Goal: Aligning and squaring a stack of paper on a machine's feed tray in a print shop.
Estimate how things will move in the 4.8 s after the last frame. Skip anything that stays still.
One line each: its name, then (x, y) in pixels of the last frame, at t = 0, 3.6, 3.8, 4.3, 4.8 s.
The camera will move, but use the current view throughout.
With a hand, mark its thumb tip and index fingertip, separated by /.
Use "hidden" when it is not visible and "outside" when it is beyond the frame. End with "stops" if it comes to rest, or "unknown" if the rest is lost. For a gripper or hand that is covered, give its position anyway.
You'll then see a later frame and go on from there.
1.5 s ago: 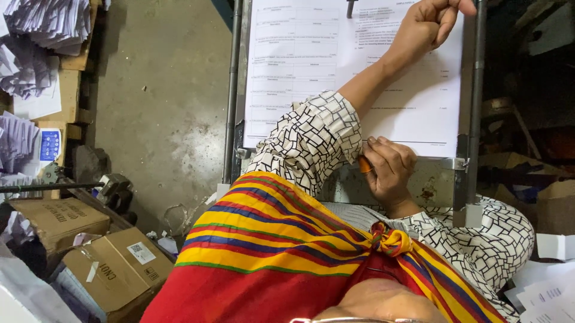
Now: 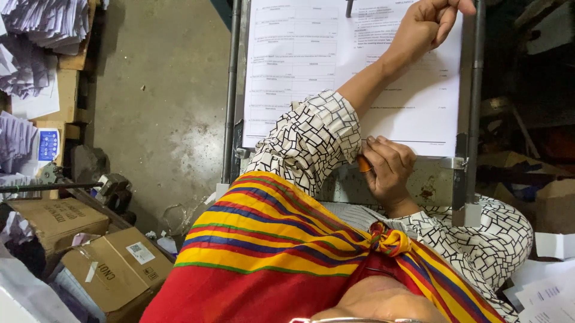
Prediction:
stack of printed paper sheets: (352, 67) (339, 51) (341, 59) (339, 73) (340, 68)
left hand: (435, 38)/(472, 14) (353, 146)/(368, 125) (360, 149)/(370, 129) (363, 153)/(374, 132) (359, 145)/(373, 129)

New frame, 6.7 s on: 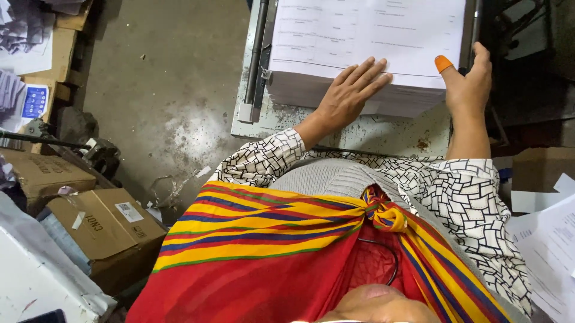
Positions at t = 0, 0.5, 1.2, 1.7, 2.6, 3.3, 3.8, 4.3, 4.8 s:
stack of printed paper sheets: (368, 29) (370, 29) (366, 31) (364, 30) (368, 42) (370, 42) (369, 43) stops
left hand: (354, 89)/(390, 73) (349, 90)/(390, 74) (347, 88)/(387, 73) (349, 87)/(386, 72) (365, 91)/(397, 82) (371, 94)/(395, 79) (372, 94)/(394, 77) (377, 105)/(394, 80) (376, 106)/(397, 83)
right hand: (441, 60)/(477, 44) (441, 60)/(477, 43) (441, 57)/(472, 42) (434, 68)/(468, 39) (437, 78)/(477, 43) (437, 79)/(476, 45) (437, 77)/(476, 45) (433, 77)/(476, 50) (434, 78)/(476, 56)

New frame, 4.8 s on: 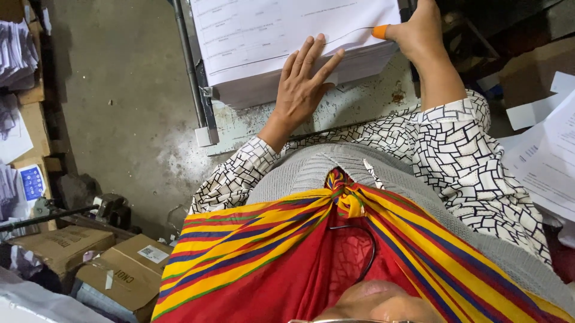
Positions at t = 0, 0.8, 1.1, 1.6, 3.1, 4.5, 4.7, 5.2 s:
right hand: (375, 31)/outside (378, 30)/outside (378, 30)/outside (378, 30)/outside (376, 28)/outside (380, 30)/(399, 19) (381, 31)/(402, 14) (380, 31)/(399, 17)

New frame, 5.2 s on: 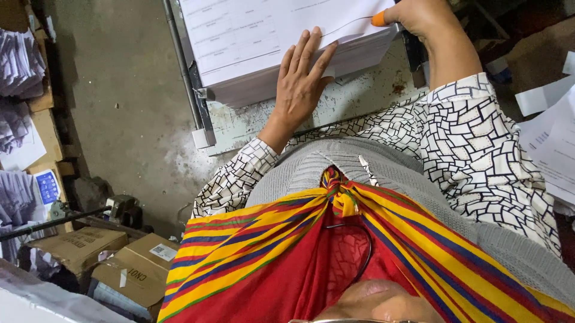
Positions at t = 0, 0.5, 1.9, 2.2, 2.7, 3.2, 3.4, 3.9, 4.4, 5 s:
stack of printed paper sheets: (287, 24) (289, 24) (288, 25) (288, 26) (288, 29) (288, 28) (286, 27) (292, 11) (287, 23) (289, 24)
right hand: (374, 20)/(394, 5) (374, 19)/(396, 7) (375, 21)/(393, 11) (377, 22)/(396, 6) (377, 24)/(395, 8) (378, 25)/(396, 12) (372, 25)/(392, 14) (375, 24)/outside (373, 23)/outside (373, 24)/(401, 6)

